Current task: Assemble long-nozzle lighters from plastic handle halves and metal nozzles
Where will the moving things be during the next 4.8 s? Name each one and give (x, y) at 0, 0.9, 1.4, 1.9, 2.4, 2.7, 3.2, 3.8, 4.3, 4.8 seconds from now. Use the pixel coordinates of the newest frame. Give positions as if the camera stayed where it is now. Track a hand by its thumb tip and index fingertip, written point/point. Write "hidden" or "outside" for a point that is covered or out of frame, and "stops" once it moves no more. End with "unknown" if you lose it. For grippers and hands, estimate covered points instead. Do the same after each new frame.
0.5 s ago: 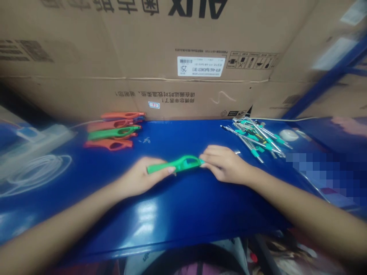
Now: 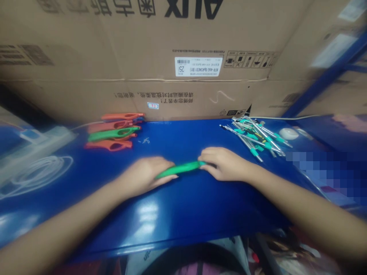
green long-nozzle lighter: (183, 168) (190, 161) (190, 161) (191, 161) (193, 161) (190, 162) (184, 165) (186, 164) (190, 162) (190, 162)
black and yellow screwdriver: (257, 138) hidden hidden (252, 129) (239, 118) (197, 143) (171, 144) (175, 136) (201, 134) (204, 139)
tiny metal screw: hidden hidden hidden hidden hidden hidden hidden (146, 141) (166, 136) (169, 145)
left hand: (176, 178)/(175, 170) (170, 169)/(175, 159) (171, 170)/(175, 159) (171, 170)/(176, 160) (174, 172)/(178, 159) (173, 173)/(179, 161) (173, 175)/(179, 163) (176, 176)/(180, 162) (176, 180)/(174, 150) (172, 163)/(170, 147)
right hand: (201, 166)/(201, 167) (247, 132)/(246, 128) (246, 131)/(252, 132) (245, 133)/(251, 129) (235, 118)/(233, 117) (201, 146)/(197, 143) (174, 146)/(172, 145) (179, 139)/(177, 135) (208, 129)/(211, 135) (213, 131)/(214, 138)

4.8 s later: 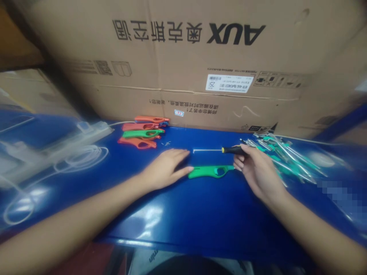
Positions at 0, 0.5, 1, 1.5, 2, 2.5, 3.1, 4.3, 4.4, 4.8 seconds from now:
green long-nozzle lighter: (213, 171) (213, 171) (213, 171) (213, 171) (213, 171) (213, 171) (212, 174) (214, 187) (214, 187) (222, 187)
black and yellow screwdriver: (229, 150) (228, 152) (225, 155) (228, 161) (232, 165) (232, 176) (240, 167) (226, 175) (225, 172) (220, 159)
tiny metal screw: (194, 151) (193, 154) (191, 160) (195, 173) (203, 188) (204, 194) (202, 179) hidden hidden hidden
left hand: (193, 169)/(191, 153) (191, 170)/(185, 149) (193, 164)/(192, 163) (195, 177)/(199, 176) (204, 193)/(205, 195) (206, 201)/(206, 202) (199, 182)/(203, 172) (204, 195)/(211, 185) (204, 196)/(210, 185) (210, 195)/(216, 185)
right hand: (239, 145)/(239, 151) (239, 146)/(237, 151) (233, 150)/(231, 154) (236, 156)/(233, 155) (228, 173)/(237, 145) (224, 185)/(241, 153) (227, 174)/(253, 148) (218, 184)/(236, 158) (219, 184)/(231, 154) (213, 164)/(212, 147)

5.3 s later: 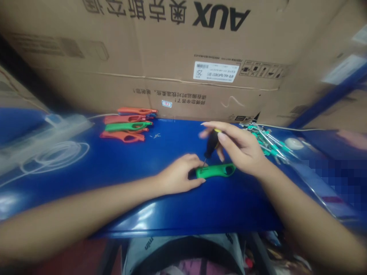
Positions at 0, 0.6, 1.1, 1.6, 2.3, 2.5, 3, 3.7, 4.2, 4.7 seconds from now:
green long-nozzle lighter: (219, 170) (216, 170) (216, 171) (213, 172) (216, 171) (216, 170) (216, 171) (216, 172) (213, 171) (212, 172)
black and yellow screwdriver: (211, 145) (218, 150) (210, 149) (214, 154) (212, 150) (219, 153) (214, 148) (216, 158) (211, 155) (216, 155)
right hand: (218, 138)/(204, 131) (216, 146)/(210, 134) (220, 147)/(203, 135) (213, 155)/(203, 147) (219, 144)/(202, 137) (223, 141)/(211, 134) (221, 148)/(205, 133) (223, 159)/(207, 147) (218, 154)/(205, 144) (213, 153)/(209, 146)

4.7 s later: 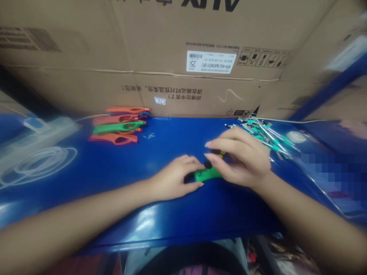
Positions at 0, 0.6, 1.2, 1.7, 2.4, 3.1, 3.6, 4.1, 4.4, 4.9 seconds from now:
green long-nozzle lighter: (210, 174) (208, 175) (212, 174) (206, 176) (191, 132) (184, 118) (187, 117) (184, 118) stops
black and yellow screwdriver: hidden hidden (214, 160) hidden (305, 148) (289, 143) (254, 142) (255, 126) (248, 124) (254, 134)
orange plastic handle half: (114, 138) (114, 138) (114, 138) (114, 138) (114, 138) (114, 138) (114, 138) (120, 136) (123, 135) (122, 138)
left hand: (203, 184)/(207, 173) (203, 184)/(210, 174) (203, 184)/(209, 174) (200, 184)/(204, 175) (174, 137)/(177, 134) (168, 121)/(170, 119) (173, 122)/(172, 118) (140, 138)/(139, 136) (131, 142)/(128, 138) (130, 143)/(119, 149)
right hand: (210, 154)/(206, 148) (228, 183)/(215, 171) (225, 159)/(206, 149) (210, 157)/(197, 140) (229, 147)/(223, 147) (224, 146)/(216, 140) (223, 146)/(217, 144) (242, 145)/(233, 146) (234, 147)/(225, 148) (229, 153)/(220, 155)

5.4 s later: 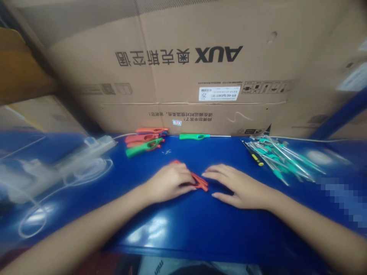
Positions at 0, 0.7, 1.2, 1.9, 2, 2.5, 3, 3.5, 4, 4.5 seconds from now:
orange plastic handle half: (194, 178) (206, 178) (216, 162) (212, 193) (212, 193) (212, 193) (194, 188) (193, 185) (198, 181) (200, 180)
orange plastic handle half: (194, 182) (205, 180) (204, 175) (206, 175) (207, 174) (202, 171) (192, 174) (192, 172) (198, 167) (198, 167)
metal nozzle with white tube: hidden hidden hidden hidden hidden (274, 155) (246, 148) (229, 164) (222, 174) (221, 179)
left hand: (195, 189)/(195, 187) (197, 184)/(203, 168) (195, 179)/(197, 166) (199, 188)/(201, 178) (199, 190)/(201, 182) (192, 183)/(196, 178) (177, 181)/(179, 179) (183, 192)/(187, 178) (197, 191)/(197, 174) (194, 182)/(200, 178)
right hand: (216, 195)/(204, 178) (222, 187)/(223, 186) (233, 160)/(234, 166) (225, 179)/(237, 182) (232, 166)/(240, 170) (275, 163)/(274, 161) (247, 154)/(248, 156) (228, 168)/(229, 168) (227, 175)/(225, 175) (226, 180)/(225, 180)

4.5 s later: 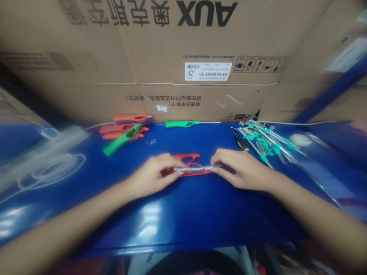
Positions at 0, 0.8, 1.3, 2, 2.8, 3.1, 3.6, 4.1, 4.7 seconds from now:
metal nozzle with white tube: (210, 168) (212, 160) (212, 157) (211, 169) (211, 168) (211, 169) (210, 173) (207, 175) (212, 177)
right hand: (215, 169)/(215, 168) (217, 161)/(216, 160) (217, 159)/(217, 157) (217, 170)/(215, 171) (218, 167)/(220, 171) (218, 168)/(221, 173) (209, 172)/(213, 176) (205, 177)/(202, 175) (203, 183)/(201, 183)

